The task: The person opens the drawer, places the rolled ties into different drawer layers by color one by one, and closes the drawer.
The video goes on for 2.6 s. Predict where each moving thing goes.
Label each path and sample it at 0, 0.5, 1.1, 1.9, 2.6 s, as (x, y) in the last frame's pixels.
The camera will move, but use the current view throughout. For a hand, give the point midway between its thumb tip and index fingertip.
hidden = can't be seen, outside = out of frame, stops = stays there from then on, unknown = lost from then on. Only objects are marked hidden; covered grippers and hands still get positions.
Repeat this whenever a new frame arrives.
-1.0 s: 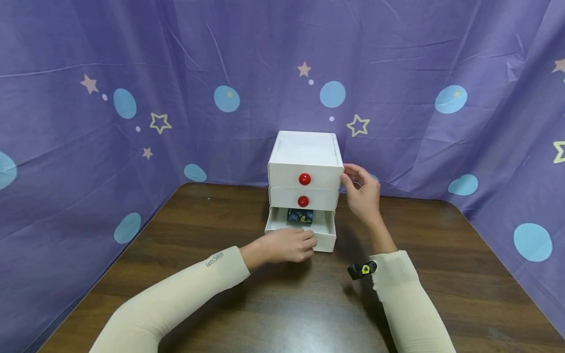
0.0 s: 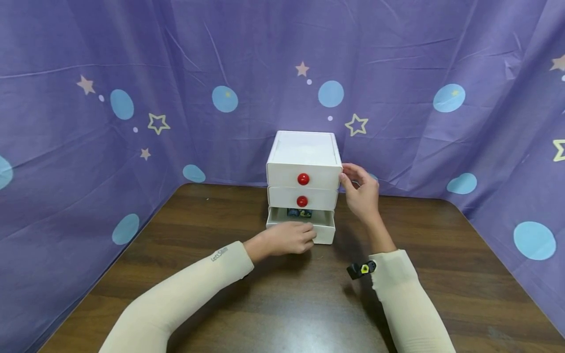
white plastic drawer: (300, 229) (300, 227) (301, 222) stops
left hand: (299, 239) (300, 236) (301, 230) (300, 226) (300, 223)

